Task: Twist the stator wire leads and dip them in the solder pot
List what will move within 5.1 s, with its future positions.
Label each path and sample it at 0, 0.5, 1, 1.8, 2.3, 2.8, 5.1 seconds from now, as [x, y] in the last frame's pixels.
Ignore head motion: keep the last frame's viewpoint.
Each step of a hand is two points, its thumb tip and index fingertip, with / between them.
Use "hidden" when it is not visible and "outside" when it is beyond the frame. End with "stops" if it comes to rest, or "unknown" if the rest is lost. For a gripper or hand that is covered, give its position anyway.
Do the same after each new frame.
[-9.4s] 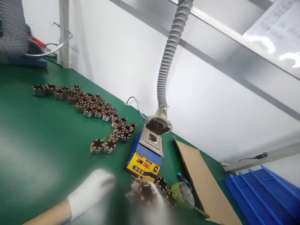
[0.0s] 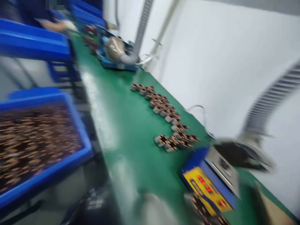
steel stator with copper windings: [193, 202] [193, 202] [176, 189] [180, 196] [180, 197] [181, 197] [173, 196]

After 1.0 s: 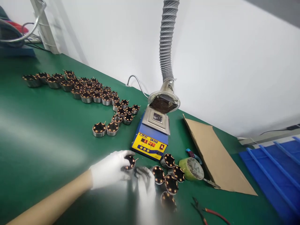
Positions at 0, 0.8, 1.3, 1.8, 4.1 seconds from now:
steel stator with copper windings: [129, 162] [129, 168] [128, 170] [129, 169] [126, 172]
left hand: [127, 178]/[127, 173] [124, 152]/[128, 150] [124, 143]/[126, 147] [118, 138]/[120, 139] [128, 160]/[129, 152]
right hand: [139, 176]/[141, 168] [136, 161]/[125, 160] [135, 164]/[124, 162] [137, 163]/[126, 160] [119, 170]/[129, 160]

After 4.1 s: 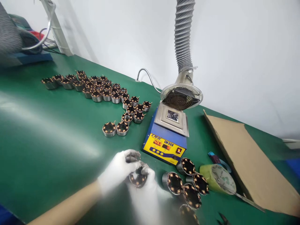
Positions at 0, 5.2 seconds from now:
steel stator with copper windings: [138, 177] [234, 125]
right hand: [131, 175]/[140, 164] [232, 134]/[234, 109]

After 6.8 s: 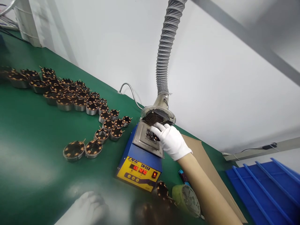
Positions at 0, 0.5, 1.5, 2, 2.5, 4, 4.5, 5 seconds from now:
steel stator with copper windings: [158, 131] [158, 130] [172, 131] [176, 135] [177, 175] hidden hidden hidden
right hand: [161, 134]/[152, 129] [161, 134]/[151, 129] [168, 133]/[175, 125] [174, 131]/[177, 129] [187, 161]/[164, 175] unknown

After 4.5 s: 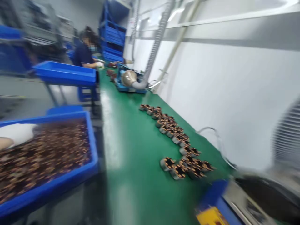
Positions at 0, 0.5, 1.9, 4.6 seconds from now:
steel stator with copper windings: [167, 164] [160, 163] outside outside

